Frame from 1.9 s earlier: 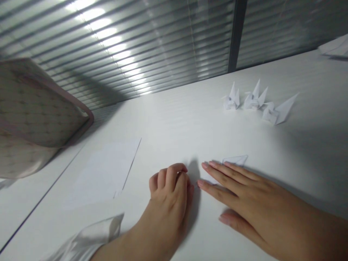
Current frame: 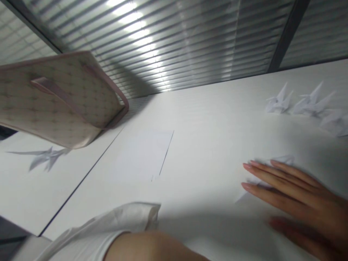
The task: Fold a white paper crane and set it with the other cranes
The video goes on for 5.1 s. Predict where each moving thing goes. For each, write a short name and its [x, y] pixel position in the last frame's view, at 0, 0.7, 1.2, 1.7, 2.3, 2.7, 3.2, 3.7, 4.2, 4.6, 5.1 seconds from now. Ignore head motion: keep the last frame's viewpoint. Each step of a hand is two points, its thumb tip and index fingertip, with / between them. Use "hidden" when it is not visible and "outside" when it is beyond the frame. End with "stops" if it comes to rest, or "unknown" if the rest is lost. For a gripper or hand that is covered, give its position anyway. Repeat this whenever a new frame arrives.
partly folded white paper crane: [263, 176] [262, 178] [261, 179] [264, 180] [257, 179] [260, 182] [261, 182] [269, 176] [270, 173] [274, 172] [278, 172]

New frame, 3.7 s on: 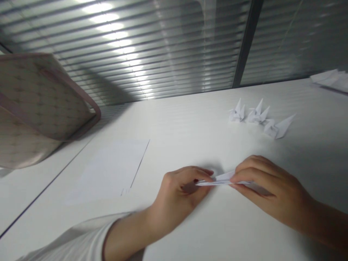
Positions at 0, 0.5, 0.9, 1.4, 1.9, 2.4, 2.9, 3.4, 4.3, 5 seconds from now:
partly folded white paper crane: [227, 179] [227, 177] [230, 175] [232, 175] [232, 176] [232, 178] [232, 177] [230, 178] [229, 187] [227, 187]
left hand: [211, 187]/[215, 185] [209, 184]/[211, 186] [200, 182]/[207, 183] [197, 185]/[209, 181] [194, 187]/[205, 180] [196, 183]/[202, 179] [202, 184]/[209, 180] [205, 185]/[208, 188] [205, 174]/[206, 184] [209, 178]/[205, 184]
right hand: [235, 181]/[235, 187] [239, 179]/[240, 185] [241, 180]/[243, 186] [243, 183]/[243, 190] [245, 184]/[241, 193] [247, 188]/[242, 200] [248, 184]/[244, 199] [241, 184]/[240, 193] [232, 186]/[237, 190] [232, 186]/[237, 190]

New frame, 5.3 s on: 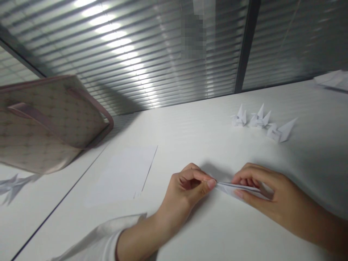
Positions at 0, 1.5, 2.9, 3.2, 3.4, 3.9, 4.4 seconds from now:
partly folded white paper crane: [237, 190] [240, 213] [228, 215] [223, 217] [223, 220] stops
left hand: [217, 184]/[213, 184] [245, 213]/[228, 199] [242, 222]/[229, 228] [239, 219]/[219, 230] [240, 220]/[217, 232] [232, 216]/[213, 230] [232, 219]/[210, 231]
right hand: [237, 189]/[239, 193] [227, 202]/[227, 196] [241, 181]/[241, 188] [242, 174]/[240, 187] [239, 181]/[246, 193] [237, 179]/[246, 194] [238, 181]/[248, 199]

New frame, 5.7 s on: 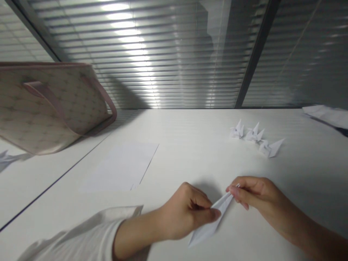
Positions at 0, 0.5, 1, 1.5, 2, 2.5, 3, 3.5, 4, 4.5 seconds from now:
partly folded white paper crane: [212, 217] [212, 215] [215, 218] [216, 188] [226, 198] [224, 194] [220, 189] [220, 191] stops
left hand: [221, 216]/[195, 221] [222, 213]/[197, 220] [229, 214]/[205, 225] [220, 188]/[218, 172] [217, 208]/[228, 184] [223, 191]/[223, 194] [220, 182]/[211, 181] [223, 184]/[224, 189] [225, 187]/[227, 184] [225, 187]/[225, 187]
right hand: [228, 189]/[229, 199] [234, 181]/[236, 198] [227, 186]/[230, 203] [231, 198]/[216, 197] [234, 192]/[227, 195] [225, 185]/[226, 189] [222, 183]/[227, 192] [222, 182]/[227, 181] [220, 183]/[223, 186] [219, 187]/[220, 186]

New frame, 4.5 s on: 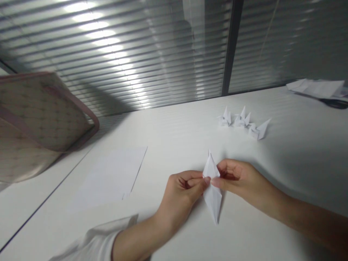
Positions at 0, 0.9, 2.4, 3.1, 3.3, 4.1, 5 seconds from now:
partly folded white paper crane: [212, 186] [214, 183] [210, 175] [210, 175] [210, 175] [206, 175] [206, 176]
left hand: [215, 179]/[216, 179] [214, 181]/[222, 187] [219, 188]/[221, 188] [219, 179]/[221, 189] [219, 182]/[222, 189] [213, 176]/[216, 181] [224, 191]/[217, 184]
right hand: [210, 180]/[212, 179] [212, 180]/[214, 182] [216, 182]/[218, 186] [212, 176]/[220, 176] [211, 178]/[221, 178] [215, 175]/[218, 177] [215, 182]/[212, 183]

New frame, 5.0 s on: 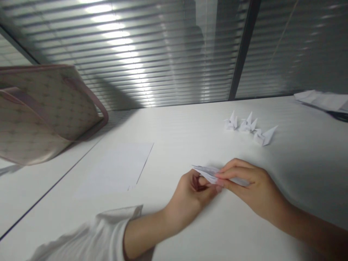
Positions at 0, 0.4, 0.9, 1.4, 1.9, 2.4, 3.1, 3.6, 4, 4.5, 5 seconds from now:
partly folded white paper crane: [210, 174] [215, 169] [219, 169] [222, 174] [221, 178] [220, 182] [217, 173] [217, 178] [217, 182] [215, 183] [218, 182]
left hand: [228, 189]/[221, 183] [220, 179]/[215, 178] [219, 178]/[216, 178] [219, 181]/[209, 170] [222, 184]/[214, 184] [227, 195]/[214, 195] [212, 171]/[205, 172] [216, 175]/[212, 177] [214, 186]/[220, 188] [209, 176]/[215, 192] [206, 175]/[211, 188]
right hand: [219, 180]/[216, 181] [222, 171]/[221, 172] [215, 180]/[208, 176] [216, 177]/[218, 182] [218, 172]/[220, 179] [221, 168]/[225, 180] [226, 177]/[219, 169] [220, 182]/[218, 178] [222, 181]/[223, 186] [222, 183]/[223, 188] [220, 192]/[224, 187]

